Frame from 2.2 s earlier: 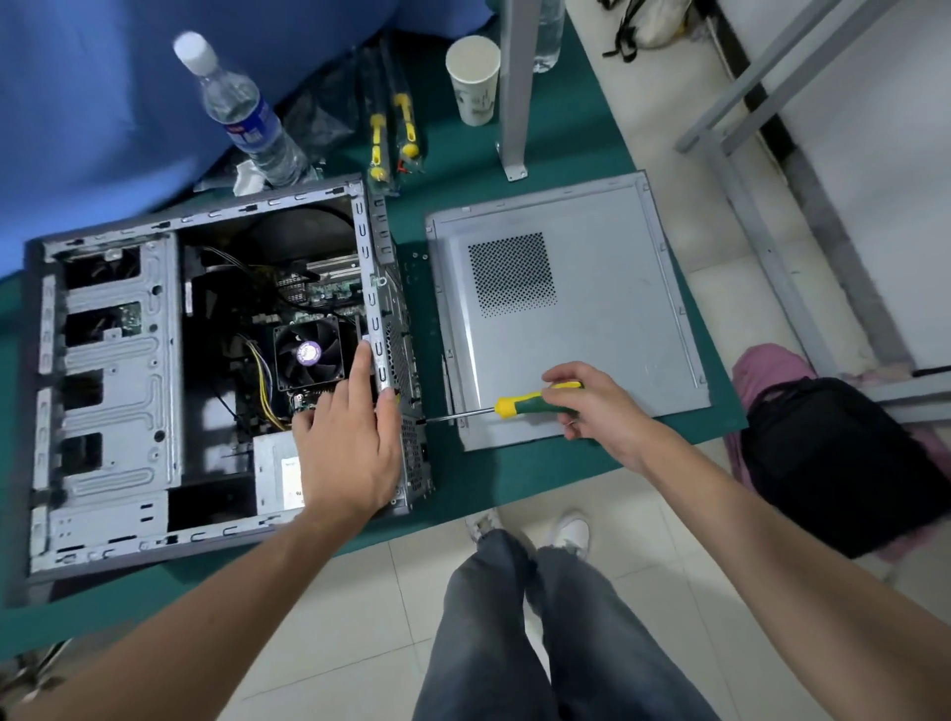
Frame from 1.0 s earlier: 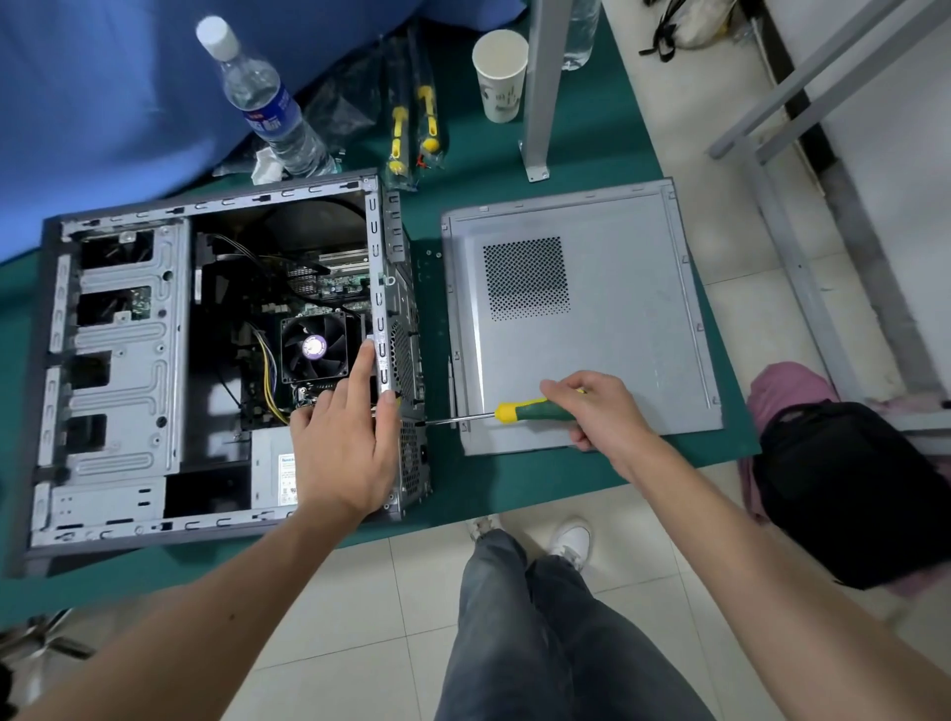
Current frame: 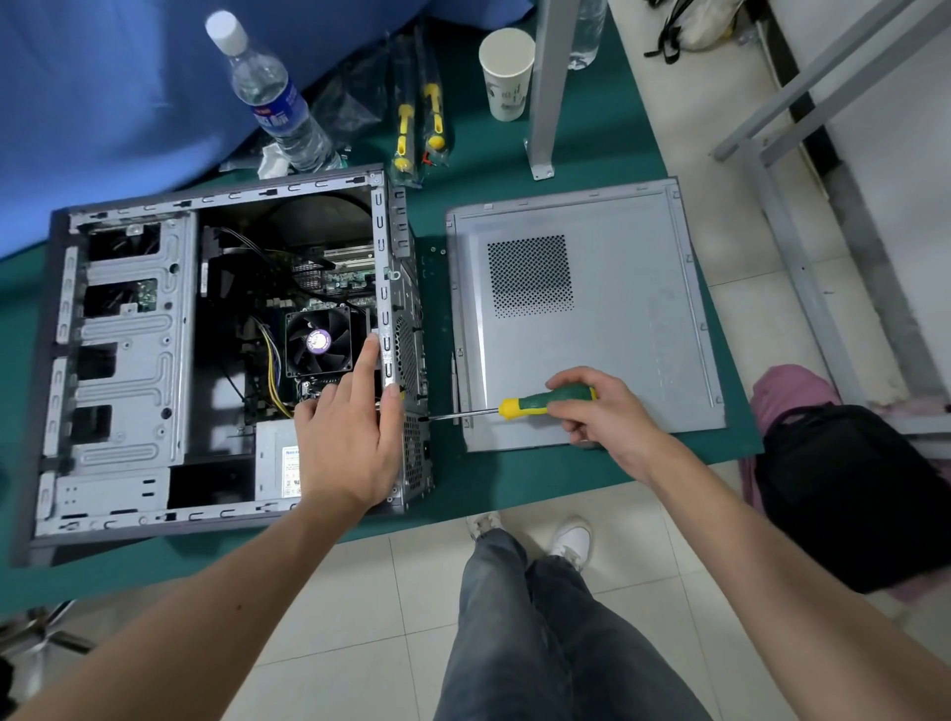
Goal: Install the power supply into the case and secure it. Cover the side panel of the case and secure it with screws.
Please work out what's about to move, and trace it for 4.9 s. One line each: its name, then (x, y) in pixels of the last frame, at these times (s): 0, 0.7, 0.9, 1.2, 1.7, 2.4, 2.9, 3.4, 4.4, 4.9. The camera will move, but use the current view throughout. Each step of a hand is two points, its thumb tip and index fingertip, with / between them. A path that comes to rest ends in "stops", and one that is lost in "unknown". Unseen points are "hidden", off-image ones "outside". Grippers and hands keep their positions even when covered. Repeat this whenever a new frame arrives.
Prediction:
yellow and green screwdriver: (511, 407) (533, 393) (500, 383) (445, 387) (433, 403) stops
vented computer case side panel: (584, 314) (584, 314) (584, 314) (584, 314) (584, 314) (591, 325) (634, 282) (693, 228) (731, 132) outside
left hand: (386, 383)/(367, 333) (387, 384)/(368, 334) (387, 384)/(369, 335) (389, 383)/(369, 332) (385, 385)/(366, 334) (384, 387)/(365, 338) (464, 365)/(441, 268) (501, 193)/(475, 203) (415, 94)/(417, 108) outside/(403, 29)
right hand: (546, 397)/(546, 393) (575, 377)/(569, 405) (516, 403)/(510, 414) (446, 402)/(460, 421) (484, 423)/(484, 410) (627, 461)/(566, 440) (603, 323)/(613, 326) (672, 232)/(689, 174) outside unknown

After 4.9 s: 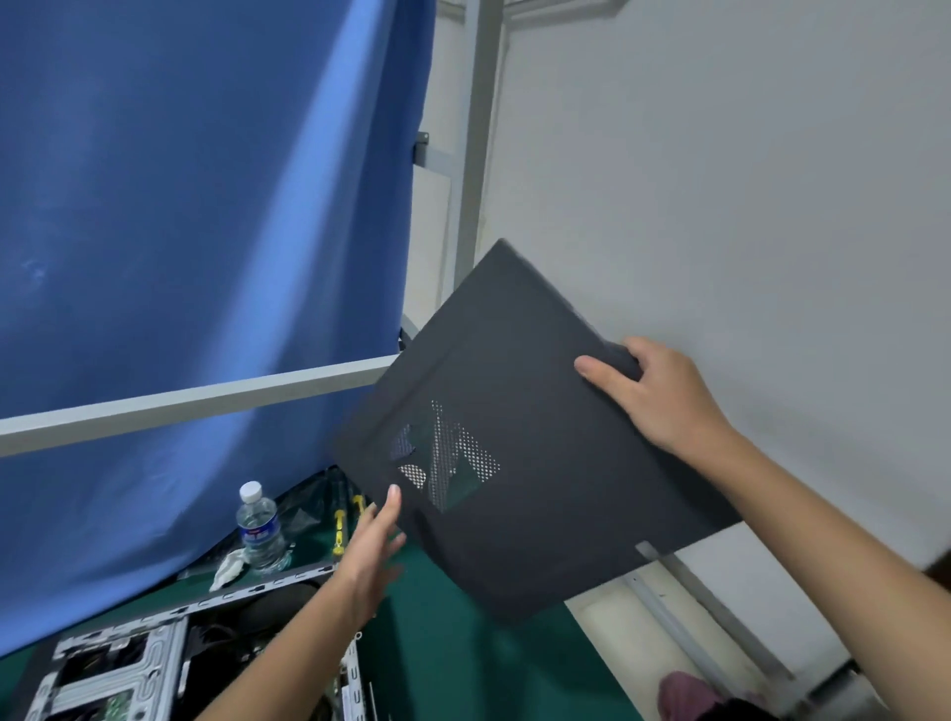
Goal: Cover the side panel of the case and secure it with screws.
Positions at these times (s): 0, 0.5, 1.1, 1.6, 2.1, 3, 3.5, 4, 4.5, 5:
vented computer case side panel: (535, 439) (526, 464) (433, 496) (348, 578) (317, 687) (323, 713) (366, 708) (369, 698) (359, 698) (344, 688)
left hand: (398, 491)/(391, 499) (394, 401)/(398, 402) (279, 437)/(285, 449) (121, 607)/(139, 573) outside/(95, 686) outside/(138, 711) outside/(171, 677) outside/(183, 675) outside/(179, 673) outside/(168, 678)
right hand: (581, 360)/(623, 386) (658, 397)/(641, 421) (566, 429)/(556, 439) (460, 493)/(450, 469) (428, 577)/(430, 554) (421, 615)/(429, 589) (456, 620)/(462, 593) (463, 614)/(468, 586) (457, 619)/(463, 591) (442, 612)/(450, 583)

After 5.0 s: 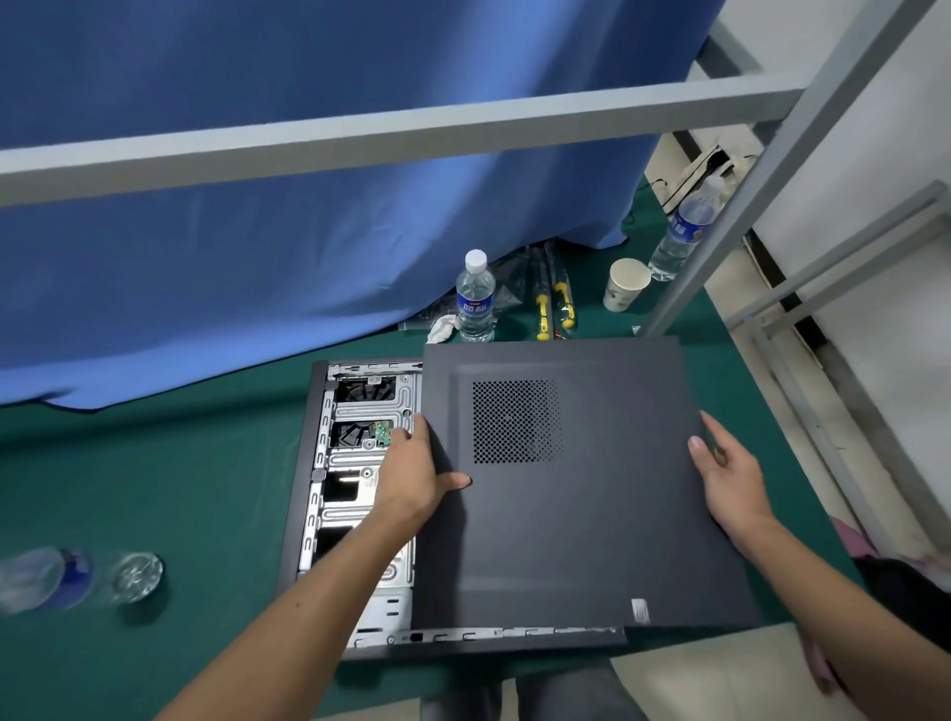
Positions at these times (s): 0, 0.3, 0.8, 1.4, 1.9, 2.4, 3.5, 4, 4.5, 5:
vented computer case side panel: (568, 473) (574, 485) (562, 483) (550, 488) (543, 491) (541, 494) (534, 495) (539, 495) (540, 492) (594, 497)
left hand: (470, 477)/(420, 423) (474, 487)/(423, 435) (463, 486)/(419, 437) (452, 493)/(414, 450) (444, 493)/(403, 443) (440, 495)/(394, 436) (432, 495)/(393, 444) (436, 493)/(397, 441) (424, 489)/(389, 469) (470, 477)/(441, 476)
right hand: (692, 442)/(698, 413) (694, 448)/(699, 422) (684, 453)/(689, 428) (673, 456)/(679, 429) (667, 459)/(674, 431) (661, 455)/(667, 426) (657, 457)/(662, 428) (662, 456)/(667, 426) (661, 454)/(666, 426) (716, 465)/(719, 440)

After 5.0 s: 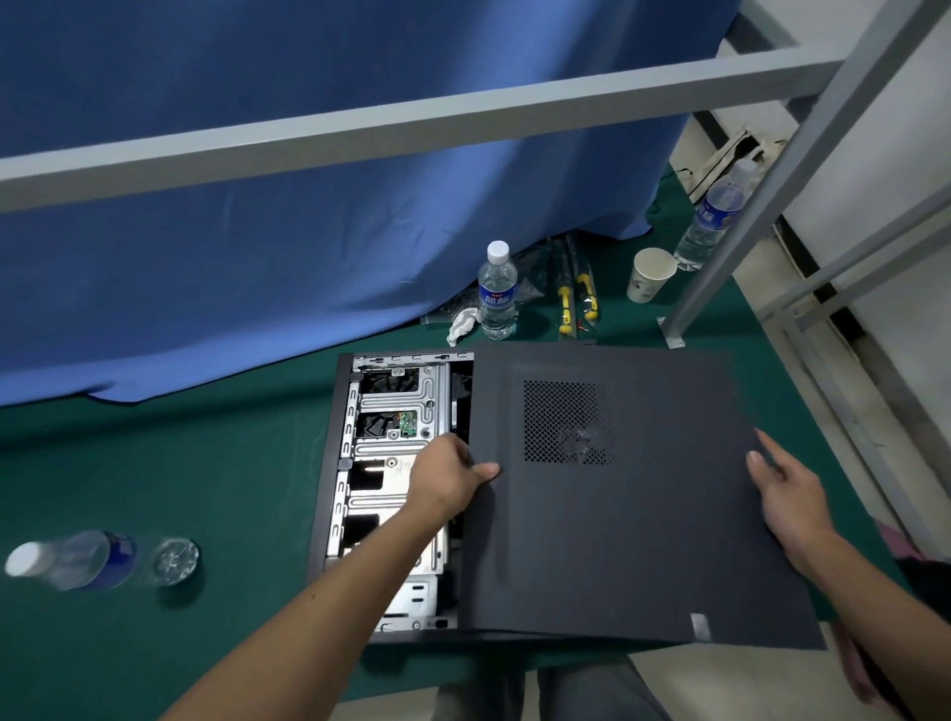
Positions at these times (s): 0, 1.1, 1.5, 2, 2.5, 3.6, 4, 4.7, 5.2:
vented computer case side panel: (623, 485) (541, 487) (528, 488) (511, 482) (506, 483) (545, 483) (531, 484) (537, 480) (547, 480)
left hand: (496, 464)/(468, 462) (426, 474)/(391, 483) (413, 477)/(378, 488) (398, 465)/(369, 479) (395, 466)/(364, 479) (436, 473)/(399, 470) (423, 474)/(384, 474) (429, 472)/(393, 471) (458, 461)/(409, 457)
right hand: (750, 453)/(753, 427) (670, 448)/(673, 421) (653, 445)/(659, 417) (636, 446)/(644, 418) (631, 447)/(639, 419) (669, 443)/(678, 414) (655, 446)/(664, 415) (661, 445)/(668, 411) (664, 445)/(673, 407)

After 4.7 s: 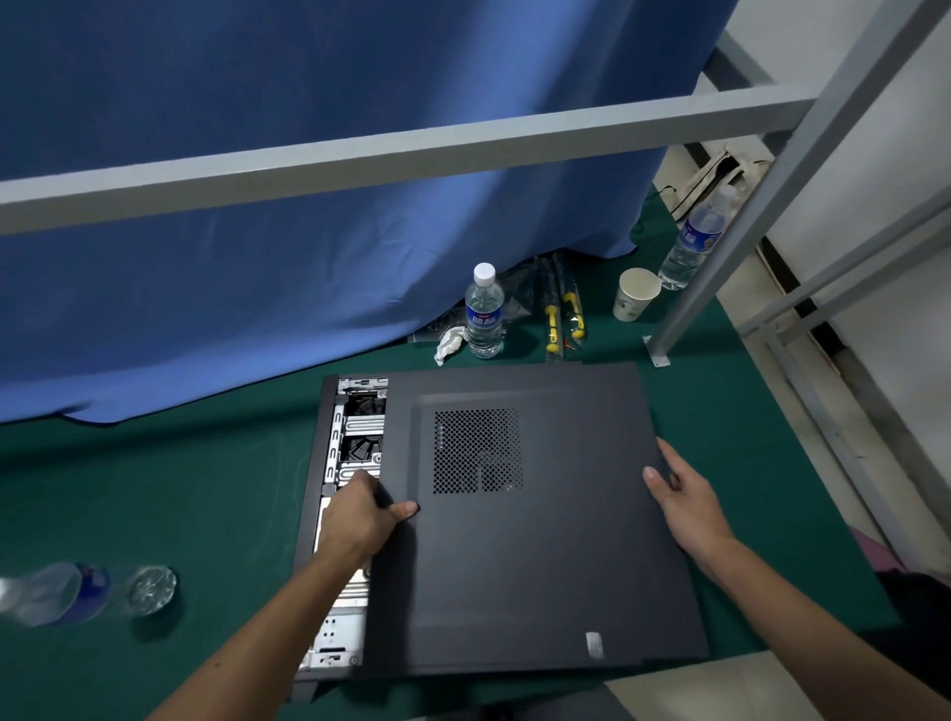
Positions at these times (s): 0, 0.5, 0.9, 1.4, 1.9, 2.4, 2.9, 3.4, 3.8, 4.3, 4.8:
vented computer case side panel: (523, 508) (534, 509) (553, 506) (546, 510) (553, 501) (549, 500) (518, 501) (493, 508) (479, 512) (469, 512) (464, 514)
left hand: (414, 501)/(377, 501) (444, 489)/(394, 486) (461, 485)/(409, 482) (453, 485)/(401, 480) (455, 481)/(409, 476) (439, 480)/(407, 475) (406, 479)/(376, 474) (392, 487)/(348, 488) (379, 486)/(327, 481) (365, 482)/(308, 477) (370, 488)/(317, 480)
right hand: (646, 472)/(653, 437) (649, 472)/(658, 433) (666, 468)/(676, 432) (661, 465)/(671, 430) (669, 461)/(679, 429) (670, 458)/(683, 426) (633, 458)/(645, 429) (611, 473)/(625, 441) (596, 472)/(612, 444) (580, 471)/(606, 442) (576, 436)/(600, 410)

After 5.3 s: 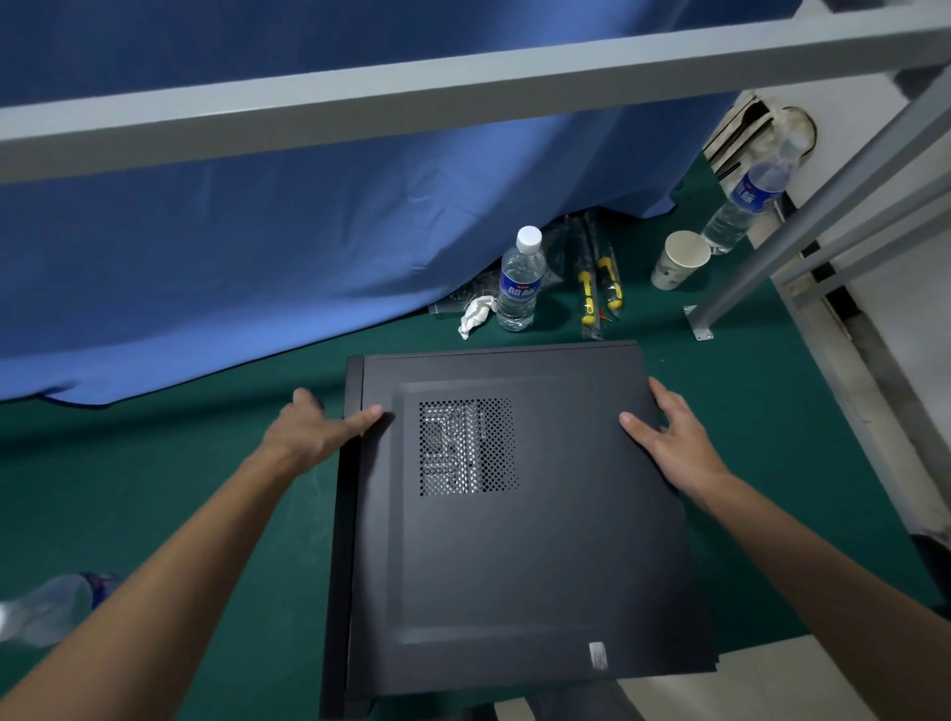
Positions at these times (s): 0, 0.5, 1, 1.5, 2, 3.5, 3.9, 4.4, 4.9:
yellow and green screwdriver: hidden hidden hidden hidden hidden hidden (664, 548) (686, 515) (695, 410)
left hand: (380, 406)/(321, 413) (391, 404)/(355, 408) (410, 421)/(335, 393) (422, 479)/(355, 485) (432, 458)/(351, 458) (500, 425)/(456, 375) (531, 453)/(500, 404) (534, 452)/(494, 413) (614, 406)/(580, 364)
right hand: (623, 412)/(648, 377) (597, 412)/(641, 371) (605, 418)/(644, 373) (661, 494)/(670, 473) (630, 464)/(637, 443) (679, 467)/(678, 459) (662, 565)/(671, 569) (693, 561)/(691, 551) (676, 443)/(691, 445)

